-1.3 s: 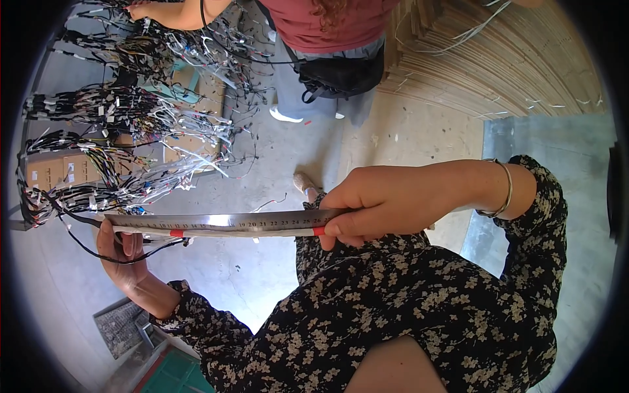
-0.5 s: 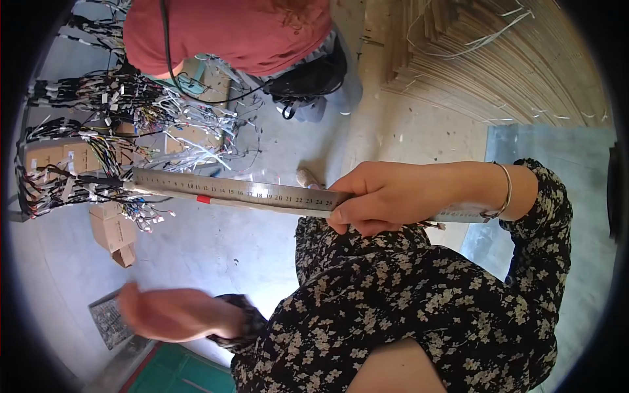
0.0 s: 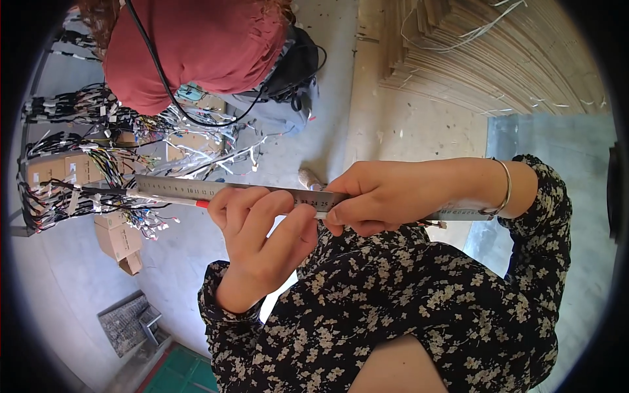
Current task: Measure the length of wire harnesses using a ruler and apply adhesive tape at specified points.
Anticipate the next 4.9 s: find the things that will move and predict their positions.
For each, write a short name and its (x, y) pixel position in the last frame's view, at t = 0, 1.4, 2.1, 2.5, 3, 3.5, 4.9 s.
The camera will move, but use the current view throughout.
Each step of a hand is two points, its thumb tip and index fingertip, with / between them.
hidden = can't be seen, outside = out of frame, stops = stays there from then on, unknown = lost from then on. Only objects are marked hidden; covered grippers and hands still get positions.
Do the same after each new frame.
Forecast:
steel ruler: (313, 200) (560, 30) (454, 177) (360, 340) (346, 363) (371, 362) (384, 350)
black wire harness with white and red tape: (202, 203) (230, 179) (186, 291) (174, 315) (172, 313) (176, 314) (200, 299)
red tape roll: hidden hidden (322, 226) (258, 323) (249, 341) (255, 343) (284, 326)
left hand: (299, 217)/(307, 206) (288, 161)/(277, 148) (276, 309)/(262, 308) (237, 343)/(226, 342) (230, 340)/(221, 341) (238, 342)/(230, 343) (269, 314)/(263, 312)

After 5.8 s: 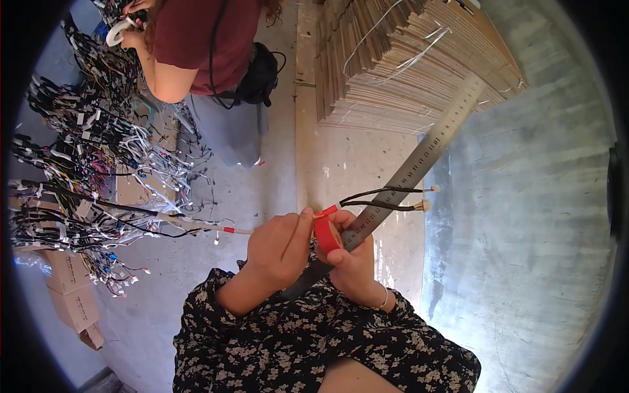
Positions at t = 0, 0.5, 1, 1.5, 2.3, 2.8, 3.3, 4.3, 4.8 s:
steel ruler: (391, 196) (403, 242) (411, 213) (407, 214) (408, 250) (394, 222) (393, 233) (421, 112) outside
black wire harness with white and red tape: (239, 231) (221, 222) (227, 236) (235, 228) (220, 242) (236, 227) (211, 201) (208, 169) (241, 140)
red tape roll: (327, 235) (304, 189) (323, 224) (325, 238) (321, 220) (328, 210) (368, 158) (417, 90) outside
left hand: (306, 225)/(304, 207) (296, 221)/(292, 214) (306, 238)/(305, 231) (304, 220)/(303, 213) (311, 234)/(314, 240) (315, 222)/(315, 218) (281, 188)/(282, 184) (239, 171)/(239, 172) (262, 154)/(256, 157)
right hand: (333, 250)/(323, 214) (374, 227)/(355, 235) (315, 249)/(317, 198) (340, 259)/(325, 218) (317, 237)/(308, 199) (322, 217)/(321, 210) (343, 230)/(348, 241) (419, 91)/(409, 85) outside

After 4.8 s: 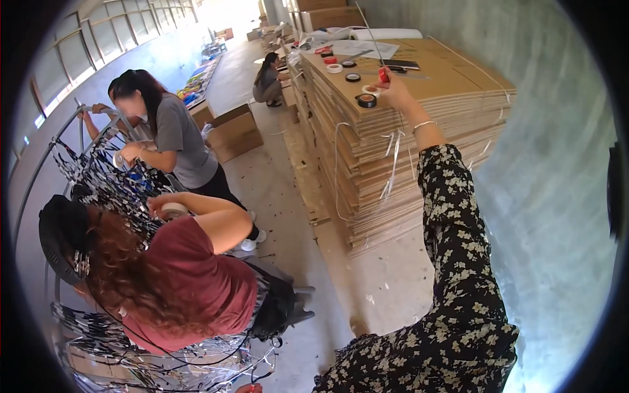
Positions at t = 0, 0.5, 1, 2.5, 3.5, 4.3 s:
steel ruler: (379, 57) (424, 101) (332, 378) outside outside outside
black wire harness with white and red tape: (241, 378) outside outside outside outside outside
red tape roll: (384, 76) (427, 72) (308, 384) outside outside outside
white tape roll: (371, 90) (396, 78) outside outside outside outside
left hand: (259, 384)/(256, 385) outside/(251, 392) outside outside outside outside
right hand: (374, 90)/(379, 69) (407, 86)/(411, 80) outside outside outside outside

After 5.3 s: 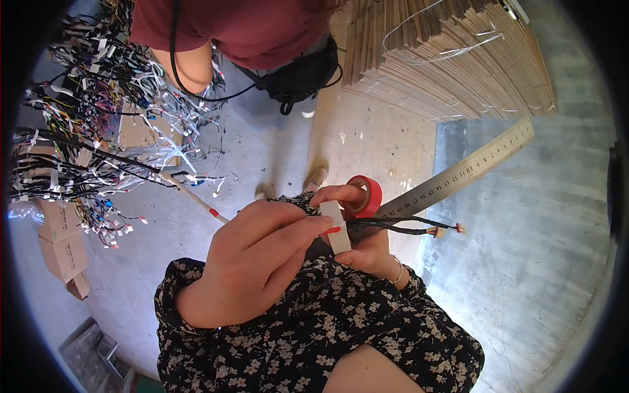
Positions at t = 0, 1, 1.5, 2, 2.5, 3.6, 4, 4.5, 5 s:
steel ruler: (405, 205) (402, 215) (418, 279) (399, 314) (371, 334) (379, 362) (372, 369) (370, 368) (357, 383)
black wire harness with white and red tape: (220, 217) (211, 214) (241, 270) (256, 316) (252, 317) (232, 332) (237, 319) (237, 310) (225, 331)
red tape roll: (364, 196) (360, 202) (382, 266) (368, 310) (349, 328) (349, 340) (342, 347) (354, 352) (342, 349)
white tape roll: (335, 227) (327, 234) (347, 286) (342, 324) (323, 334) (320, 335) (317, 344) (326, 321) (319, 352)
left hand: (302, 237)/(325, 218) (286, 244)/(317, 222) (319, 289)/(338, 271) (326, 328)/(323, 321) (317, 324)/(320, 319) (302, 348)/(298, 348) (306, 330)/(307, 328) (302, 324)/(306, 319) (303, 353)/(301, 355)
right hand: (336, 264)/(325, 191) (325, 272)/(323, 193) (335, 316)/(351, 252) (334, 343)/(349, 298) (313, 357)/(328, 310) (332, 365)/(334, 313) (301, 365)/(339, 321) (336, 365)/(341, 334) (308, 375)/(324, 322)

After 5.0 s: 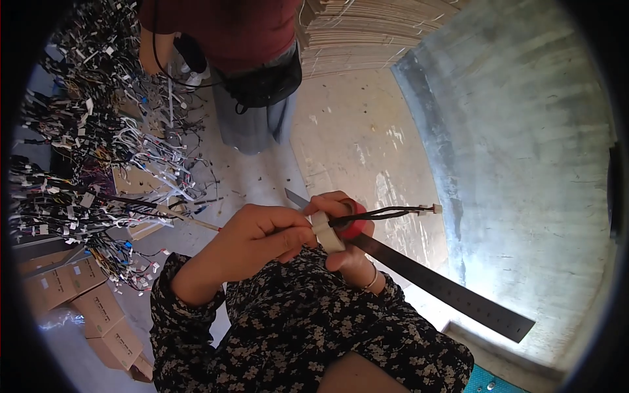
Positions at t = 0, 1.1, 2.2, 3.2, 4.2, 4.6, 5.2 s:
steel ruler: (395, 261) (390, 212) (325, 170) (303, 170) (244, 197) (257, 223) (262, 232)
black wire harness with white and red tape: (216, 229) (212, 181) (230, 198) (273, 205) (212, 229) (225, 245) (244, 247)
red tape roll: (349, 218) (364, 212) hidden (296, 175) (275, 236) (282, 228) (292, 217)
white tape roll: (327, 233) (351, 233) (319, 213) (293, 194) (260, 229) (288, 250) (312, 244)
left hand: (308, 236)/(310, 246) (261, 164)/(256, 160) (310, 207)/(307, 191) (349, 243)/(355, 234) (168, 226)/(161, 192) (162, 236)/(153, 215) (174, 241)/(180, 241)
right hand: (328, 268)/(315, 197) (341, 229)/(339, 229) (312, 209)/(316, 193) (300, 198)/(293, 195) (261, 239)/(261, 231) (290, 264)/(292, 256) (318, 255)/(314, 251)

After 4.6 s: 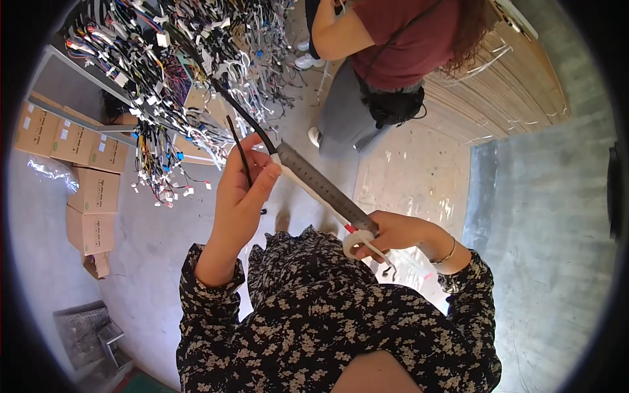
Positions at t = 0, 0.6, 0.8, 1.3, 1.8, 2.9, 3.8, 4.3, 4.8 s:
steel ruler: (346, 208) (356, 218) (361, 223) (372, 236) (369, 241) (374, 237) (371, 239) (358, 234) (317, 191)
black wire harness with white and red tape: (329, 208) (340, 220) (335, 219) (318, 228) (301, 227) (331, 205) (329, 206) (329, 220) (295, 172)
red tape roll: (363, 225) (375, 220) (370, 217) (388, 235) (391, 246) (390, 217) (390, 224) (374, 215) hidden
white tape roll: (358, 245) (378, 251) (376, 248) (390, 255) (390, 269) (388, 228) (387, 237) (372, 230) (302, 205)
left hand: (275, 166)/(274, 144) (281, 178)/(282, 181) (273, 171)/(268, 168) (245, 164)/(247, 163) (226, 159)/(232, 159) (252, 143)/(250, 153) (242, 138)/(246, 143) (254, 165)/(244, 177) (265, 160)/(283, 158)
right hand: (357, 256)/(355, 252) (380, 262)/(375, 258) (378, 262)/(374, 258) (394, 256)/(383, 265) (394, 263)/(390, 268) (385, 235)/(376, 244) (395, 266)/(378, 250) (381, 259)/(362, 242) (311, 217)/(300, 203)

